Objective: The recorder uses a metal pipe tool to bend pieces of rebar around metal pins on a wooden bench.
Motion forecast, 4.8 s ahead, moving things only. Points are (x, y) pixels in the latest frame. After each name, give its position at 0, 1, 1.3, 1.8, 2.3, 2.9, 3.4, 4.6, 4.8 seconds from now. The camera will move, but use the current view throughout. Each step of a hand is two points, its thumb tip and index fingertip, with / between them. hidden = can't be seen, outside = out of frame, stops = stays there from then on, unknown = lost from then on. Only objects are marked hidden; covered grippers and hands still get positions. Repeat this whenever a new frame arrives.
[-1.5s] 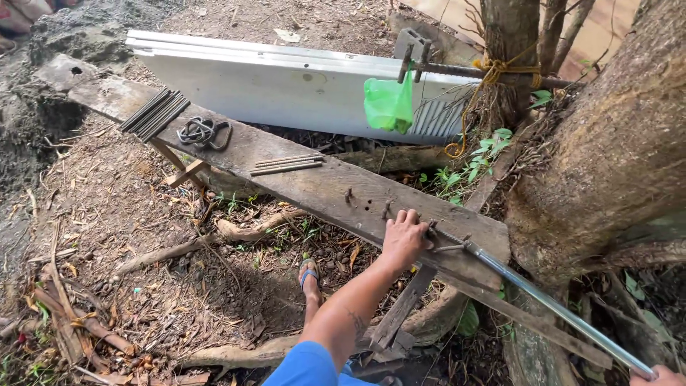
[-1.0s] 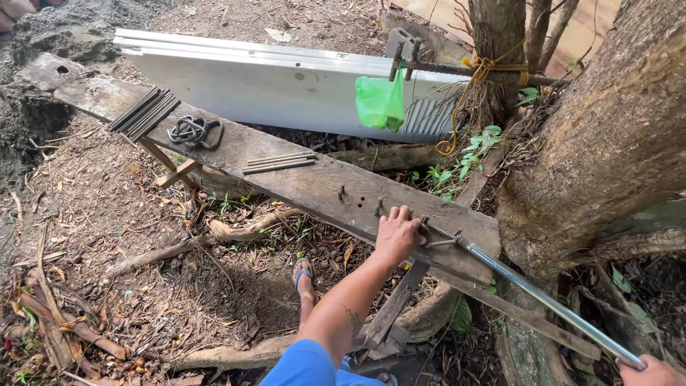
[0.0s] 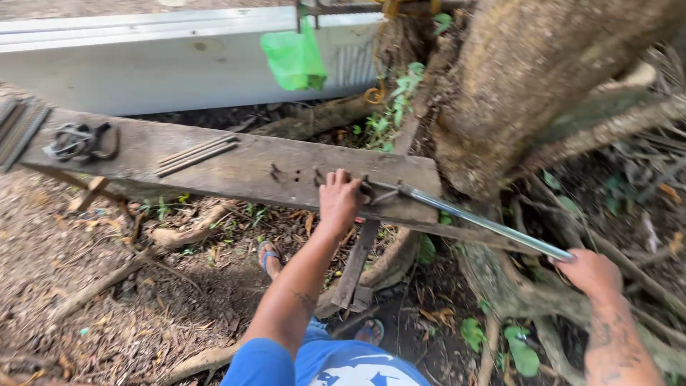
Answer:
shiny metal pipe: (488, 223) (496, 243) (496, 246) (497, 244) (500, 242) (498, 243) (501, 245) (475, 253) (479, 260)
bent ribbed rebar piece: (385, 187) (385, 201) (383, 204) (385, 202) (388, 200) (386, 202) (389, 203) (377, 206) (379, 209)
left hand: (367, 200)/(361, 183) (361, 215)/(366, 168) (360, 220)/(370, 165) (360, 219)/(368, 163) (361, 217)/(370, 163) (361, 218)/(371, 163) (363, 217)/(372, 161) (353, 218)/(377, 162) (357, 220)/(381, 163)
right hand: (552, 260)/(564, 261) (563, 279)/(571, 283) (566, 283)/(574, 284) (566, 280)/(575, 286) (568, 275)/(576, 283) (567, 276)/(576, 284) (565, 277)/(571, 284) (547, 284)/(552, 289) (554, 292)/(556, 297)

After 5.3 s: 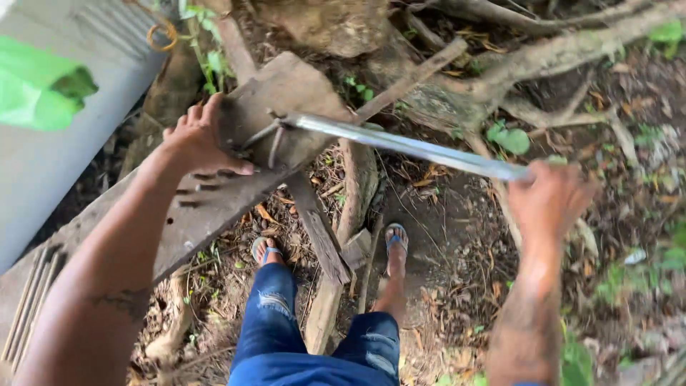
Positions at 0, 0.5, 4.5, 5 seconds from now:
shiny metal pipe: (416, 149) (395, 169) hidden hidden
bent ribbed rebar piece: (264, 134) (258, 140) (286, 125) (282, 126)
left hand: (247, 175)/(214, 88) (247, 180)/(210, 96) (275, 167)/(247, 87) (272, 170)/(243, 84)
right hand: (518, 172)/(527, 181) (482, 212)/(497, 214) unknown

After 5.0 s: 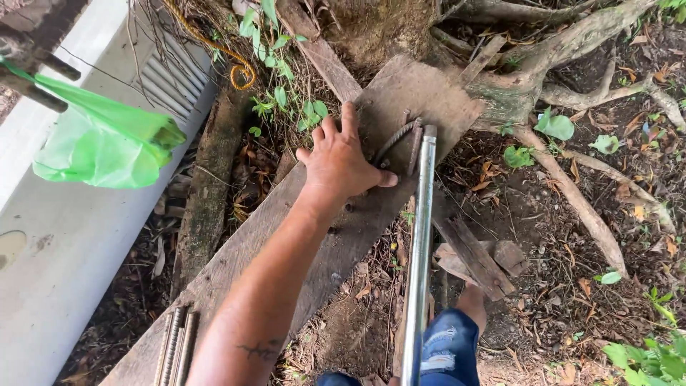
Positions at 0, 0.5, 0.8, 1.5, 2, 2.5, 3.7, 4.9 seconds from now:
shiny metal pipe: hidden (392, 276) (390, 288) (362, 314) (364, 291) (361, 288) (387, 357) (348, 299)
bent ribbed rebar piece: (400, 136) (367, 168) (366, 179) (356, 193) stops
left hand: (392, 189)/(346, 101) (377, 259)/(326, 210) outside outside outside (352, 384)/(330, 374) outside/(386, 382) outside

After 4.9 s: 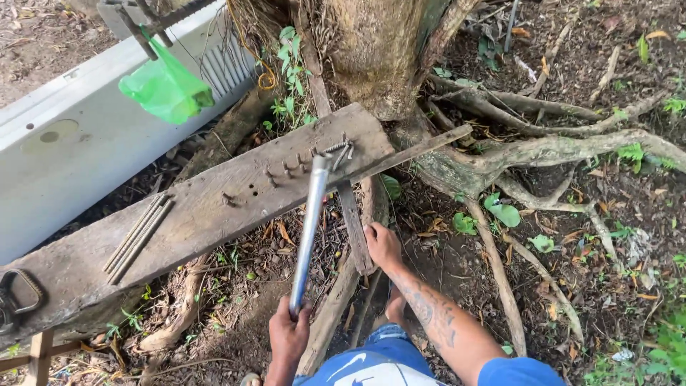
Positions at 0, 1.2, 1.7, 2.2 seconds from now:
shiny metal pipe: (308, 234) (293, 233) (292, 219) (291, 206)
left hand: (312, 304)/(300, 315) (292, 310)/(295, 320) unknown
right hand: (368, 227)/(367, 234) (366, 231)/(366, 240) (355, 227)/(352, 230) (356, 235)/(356, 238)

